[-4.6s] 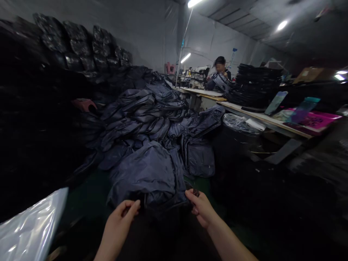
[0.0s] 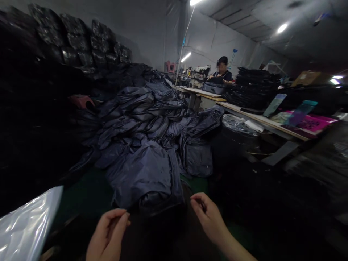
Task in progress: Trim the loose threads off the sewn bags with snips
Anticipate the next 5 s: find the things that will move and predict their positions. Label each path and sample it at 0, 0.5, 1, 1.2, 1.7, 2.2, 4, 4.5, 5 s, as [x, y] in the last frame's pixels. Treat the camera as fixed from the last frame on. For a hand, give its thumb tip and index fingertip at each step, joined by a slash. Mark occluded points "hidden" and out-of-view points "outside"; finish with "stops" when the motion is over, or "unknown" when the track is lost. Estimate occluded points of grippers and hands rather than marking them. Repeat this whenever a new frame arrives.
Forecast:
navy blue sewn bag: [148, 178] [150, 184] [148, 185] [147, 184] [145, 183] [144, 182] [228, 178] [199, 195] [189, 190]
small dark thread snips: [200, 204] [192, 194] [192, 196] [192, 197] [159, 215] [146, 212] hidden hidden hidden
right hand: [195, 202]/[193, 202] [182, 194]/[189, 200] [183, 196]/[190, 202] [182, 196]/[189, 203] [163, 216]/[163, 208] [149, 216]/[148, 215] unknown

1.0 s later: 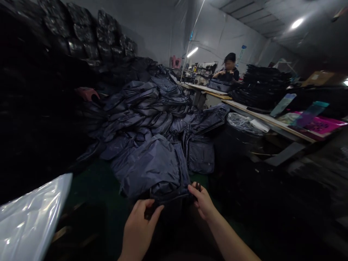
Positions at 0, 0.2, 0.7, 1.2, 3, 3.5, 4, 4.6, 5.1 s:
navy blue sewn bag: [157, 174] [155, 173] [154, 172] [152, 171] [235, 170] [204, 186] [195, 180] [186, 180] [187, 178]
small dark thread snips: [198, 187] [198, 188] [167, 201] [155, 198] hidden hidden hidden [176, 177] [176, 177]
left hand: [158, 206]/[154, 204] [160, 203]/[156, 204] [151, 205]/[149, 206] [149, 204]/[147, 205] [233, 200]/[231, 181] [180, 151]/[177, 155] [169, 172]/[167, 177] [161, 178]/[159, 179] [163, 176]/[163, 181]
right hand: [189, 186]/[195, 192] [188, 187]/[194, 193] [170, 203]/[171, 196] [157, 202]/[157, 201] unknown

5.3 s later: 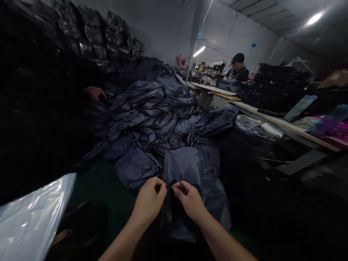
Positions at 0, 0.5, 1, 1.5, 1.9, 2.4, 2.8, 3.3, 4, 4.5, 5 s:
navy blue sewn bag: [194, 190] [194, 189] [193, 193] [193, 193] [193, 194] [194, 193] [192, 194] [192, 195] [190, 195] stops
small dark thread snips: [183, 188] [171, 184] [183, 178] [182, 188] [180, 197] [170, 197] [186, 190] [180, 214] [180, 214] [176, 220] [179, 205]
left hand: [165, 184]/[164, 189] [162, 184]/[162, 189] [141, 182]/[134, 174] [159, 203]/[158, 208] [159, 199]/[160, 192] [160, 192]/[161, 196] [147, 199]/[147, 194] [166, 222]/[163, 228] [161, 222]/[164, 215] [159, 241]/[166, 234] [146, 219]/[146, 215]
right hand: [174, 188]/[173, 189] [170, 185]/[171, 181] [180, 179]/[180, 177] [179, 190]/[178, 186] [176, 199]/[176, 196] [167, 198]/[167, 196] [181, 192]/[182, 189] [169, 216]/[170, 218] [169, 220]/[173, 222] [174, 223]/[174, 213] [172, 211]/[175, 205]

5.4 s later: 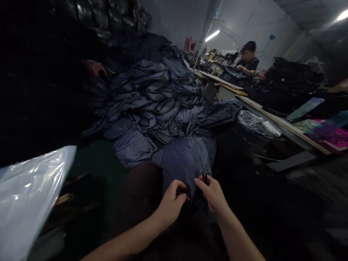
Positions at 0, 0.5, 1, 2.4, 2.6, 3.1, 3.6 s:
navy blue sewn bag: [185, 174] [187, 172] [191, 171] [182, 169] [181, 170] [181, 172] [179, 168]
small dark thread snips: [205, 179] [212, 183] [208, 184] [185, 160] [185, 161] [183, 161] [179, 168]
left hand: [186, 194]/[186, 189] [196, 192]/[197, 194] [194, 170]/[192, 168] [185, 161]/[183, 166] [184, 161]/[182, 166] [182, 159]/[180, 165] [174, 187]/[173, 186]
right hand: [194, 179]/[198, 182] [202, 182]/[205, 188] [197, 183]/[201, 188] [190, 162]/[188, 159] [187, 161]/[187, 159] [187, 164]/[186, 161] [180, 172]/[182, 168]

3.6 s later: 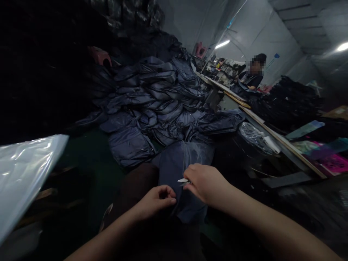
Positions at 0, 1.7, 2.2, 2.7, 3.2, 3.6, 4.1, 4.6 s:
navy blue sewn bag: [184, 181] [194, 179] [198, 171] [186, 178] [187, 179] stops
small dark thread snips: [185, 181] [246, 205] [239, 199] [229, 191] [217, 181] [204, 181] [205, 184] hidden
left hand: [176, 201]/[174, 199] [162, 173]/[157, 173] [212, 182]/[201, 169] [184, 181]/[180, 177] [187, 177]/[181, 172] [187, 176]/[182, 171] [191, 175]/[186, 173] [194, 181]/[190, 179]
right hand: [186, 186]/[188, 181] [236, 199]/[231, 202] [208, 209]/[204, 204] [193, 180]/[187, 176] [208, 178]/[212, 170] [199, 184]/[199, 177] [199, 185]/[198, 178] [212, 176]/[209, 172]

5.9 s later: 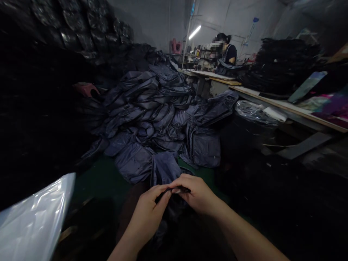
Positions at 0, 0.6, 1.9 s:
small dark thread snips: [181, 189] [182, 182] [184, 187]
left hand: [171, 191]/[175, 187] [170, 193]/[168, 191] [168, 185]/[161, 187]
right hand: [175, 193]/[168, 189] [172, 184]/[176, 187] [176, 189]/[176, 185]

